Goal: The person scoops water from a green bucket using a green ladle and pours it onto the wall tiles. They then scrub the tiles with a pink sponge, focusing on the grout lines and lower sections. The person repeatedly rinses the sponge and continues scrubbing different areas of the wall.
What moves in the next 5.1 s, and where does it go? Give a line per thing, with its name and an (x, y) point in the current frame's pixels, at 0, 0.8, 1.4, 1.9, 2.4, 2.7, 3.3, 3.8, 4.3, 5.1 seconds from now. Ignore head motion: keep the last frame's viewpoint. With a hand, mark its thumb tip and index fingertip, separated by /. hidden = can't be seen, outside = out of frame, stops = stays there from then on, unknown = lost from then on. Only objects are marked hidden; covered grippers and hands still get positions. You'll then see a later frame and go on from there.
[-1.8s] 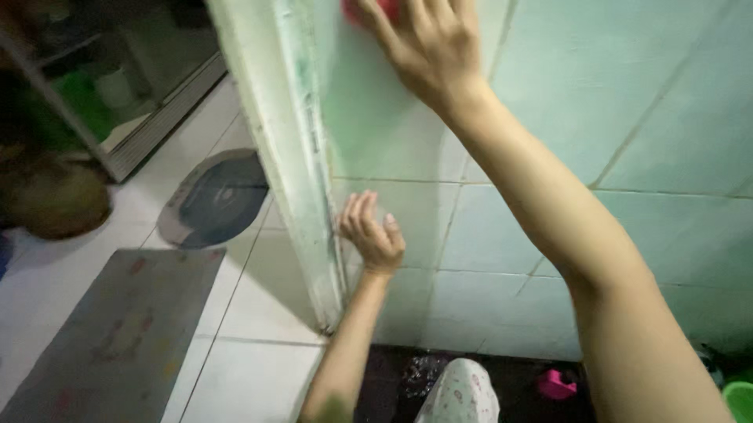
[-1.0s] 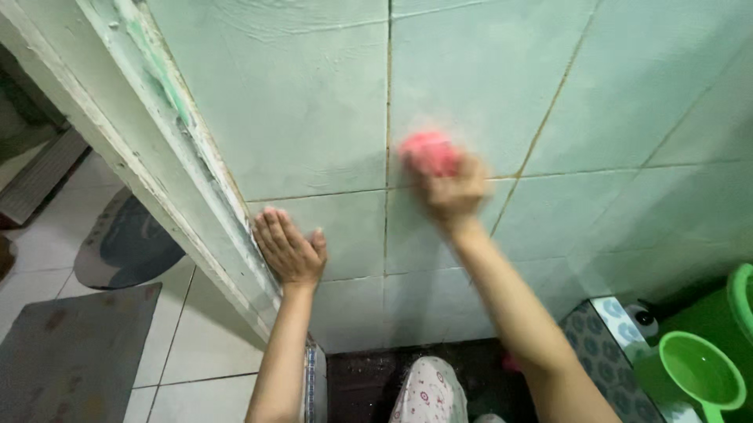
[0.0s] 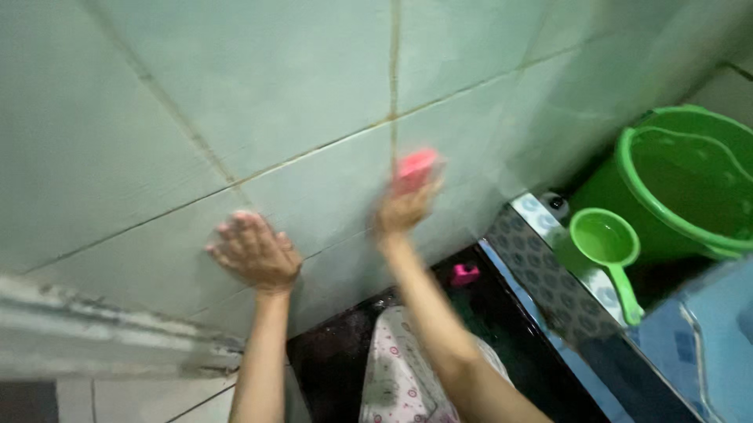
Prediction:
pink scrub brush: (415, 170) (477, 139) (589, 110) (611, 92) (640, 25) (492, 21) outside outside outside outside
left hand: (274, 229)/(244, 211) (351, 210)/(333, 182) (387, 185)/(385, 155) (395, 157)/(397, 120) (420, 137)/(428, 98) (436, 118)/(440, 78) (433, 93)/(433, 46) (414, 74)/(404, 18) (424, 15)/outside outside
right hand: (396, 181)/(417, 174) (460, 152)/(481, 143) (556, 106)/(587, 106) (587, 83)/(613, 83) (605, 21)/(648, 17) (484, 37)/(519, 13) outside outside outside outside

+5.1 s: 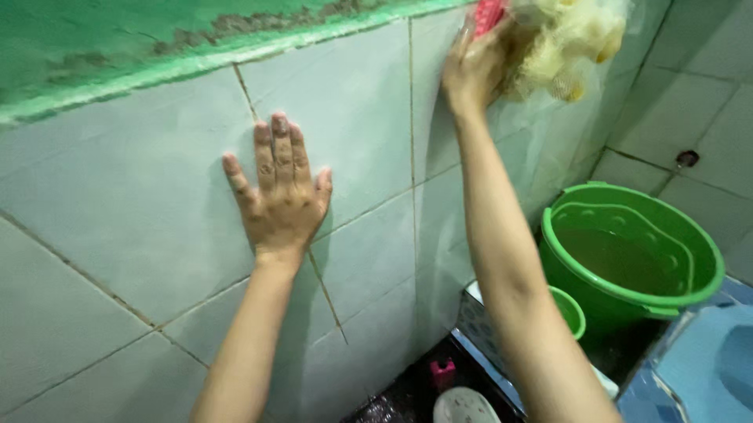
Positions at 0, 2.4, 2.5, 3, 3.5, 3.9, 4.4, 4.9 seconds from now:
pink scrub brush: (488, 15) (135, 168) (89, 178) outside outside outside outside outside
left hand: (326, 171)/(289, 126) (216, 358)/(179, 350) (193, 369)/(145, 366) (126, 413)/outside outside outside outside outside
right hand: (469, 28)/(503, 16) (155, 171)/(137, 170) (104, 205)/(76, 194) outside outside outside outside outside

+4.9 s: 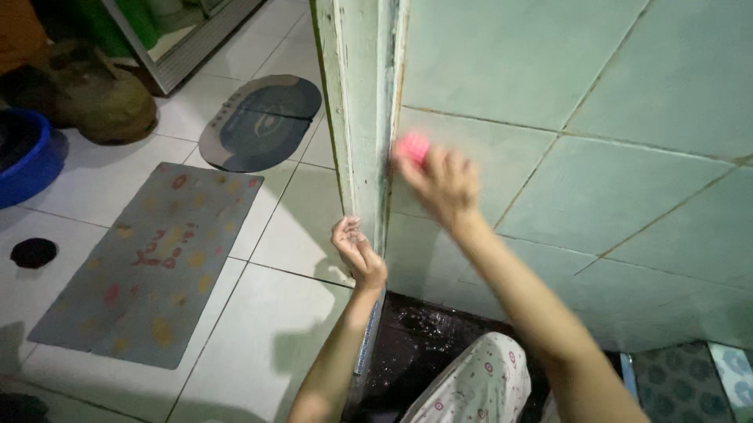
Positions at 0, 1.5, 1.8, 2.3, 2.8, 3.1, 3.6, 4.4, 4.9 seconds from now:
pink scrub brush: (412, 150) (389, 228) (395, 221) (476, 221) (529, 206) (737, 312) (689, 329) (674, 370) (674, 378)
left hand: (362, 237)/(347, 220) (362, 259)/(351, 245) (370, 252)/(366, 241) (411, 246)/(410, 235) (479, 241)/(471, 227) (514, 256)/(510, 239) (581, 278)/(581, 257) (587, 309)/(599, 292) (591, 316)/(604, 303)
right hand: (416, 172)/(402, 163) (405, 233)/(378, 219) (410, 233)/(384, 222) (478, 227)/(466, 221) (536, 215)/(542, 210) (707, 300)/(737, 311) (669, 322)/(700, 336) (672, 359)/(690, 377) (659, 363)/(681, 380)

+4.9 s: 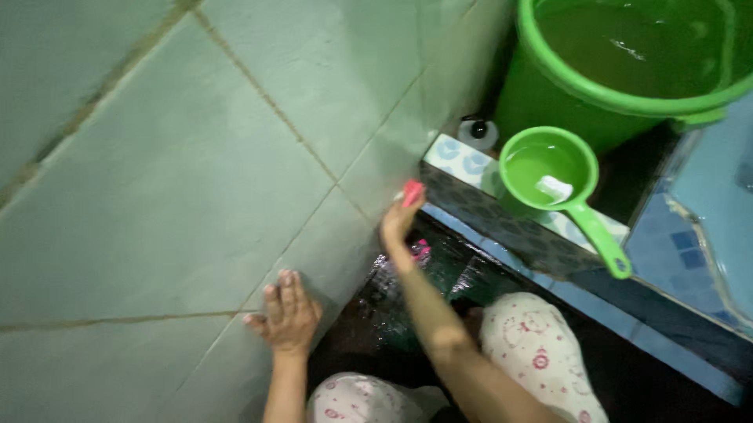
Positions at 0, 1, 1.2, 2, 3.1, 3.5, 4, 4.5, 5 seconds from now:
pink scrub brush: (412, 194) (372, 179) (375, 156) (172, 288) outside outside hidden hidden (342, 89)
left hand: (300, 290)/(290, 269) (224, 332)/(197, 324) (205, 340)/(182, 337) (181, 342)/(149, 336) (128, 317)/(57, 325) (137, 323)/(71, 322) outside outside (215, 237)/(171, 217)
right hand: (393, 200)/(417, 187) (356, 199)/(386, 180) (355, 168)/(388, 150) (190, 272)/(188, 260) outside unknown

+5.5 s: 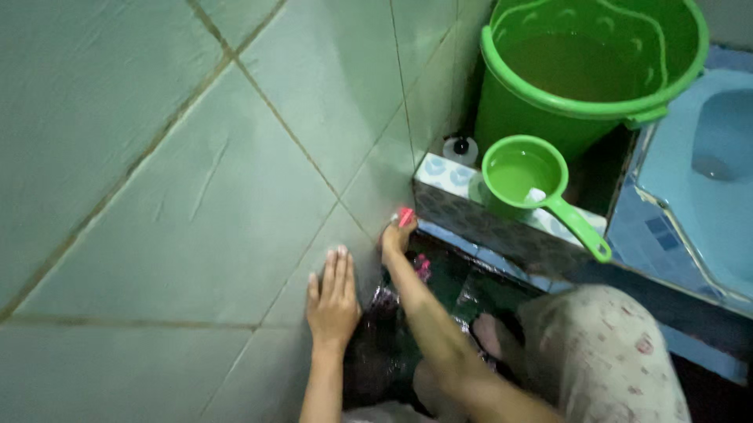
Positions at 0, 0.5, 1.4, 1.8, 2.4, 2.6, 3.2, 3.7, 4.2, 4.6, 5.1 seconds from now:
pink scrub brush: (405, 217) (429, 232) (433, 270) (436, 273) (493, 280) (509, 285) (371, 252) (373, 234) (371, 231) (398, 218) (388, 218)
left hand: (345, 281)/(346, 253) (396, 283)/(392, 267) (426, 258)/(422, 253) (425, 262)/(424, 259) (462, 279)/(464, 274) (485, 284)/(487, 277) (354, 284)/(352, 262) (336, 278)/(337, 256) (337, 281)/(339, 260) (331, 289)/(333, 267) (328, 291)/(328, 272)
right hand: (395, 211)/(413, 209) (428, 236)/(432, 229) (438, 254)/(427, 256) (441, 256)/(430, 257) (505, 270)/(493, 267) (520, 275)/(507, 271) (374, 263)/(391, 243) (367, 241)/(386, 230) (370, 239)/(389, 228) (393, 213)/(409, 208) (386, 218)/(398, 210)

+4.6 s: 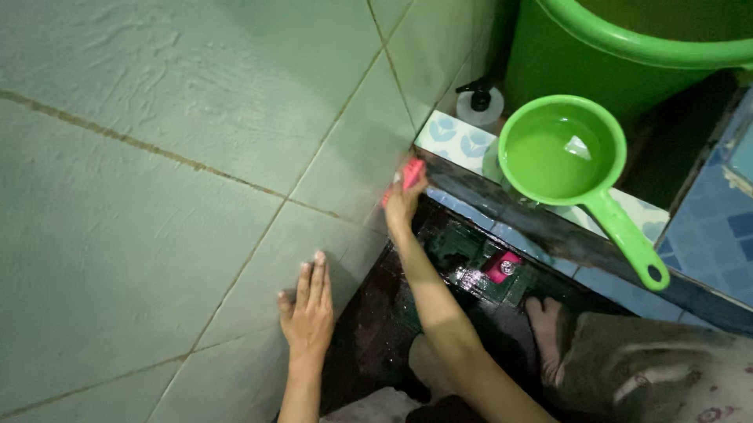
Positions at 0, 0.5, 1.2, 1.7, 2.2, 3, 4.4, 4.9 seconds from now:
pink scrub brush: (408, 179) (396, 178) (406, 182) (401, 207) (367, 242) (335, 225) (228, 230) (194, 416)
left hand: (317, 281)/(319, 253) (313, 283)/(312, 258) (314, 281)/(312, 257) (314, 282)/(310, 259) (290, 293)/(288, 267) (246, 324)/(200, 340) (202, 405)/(164, 414) outside
right hand: (402, 173)/(423, 165) (392, 179)/(408, 168) (390, 182)/(413, 174) (386, 223)/(404, 213) (366, 240)/(380, 233) (321, 236)/(350, 217) (227, 243)/(246, 220) (199, 411)/outside

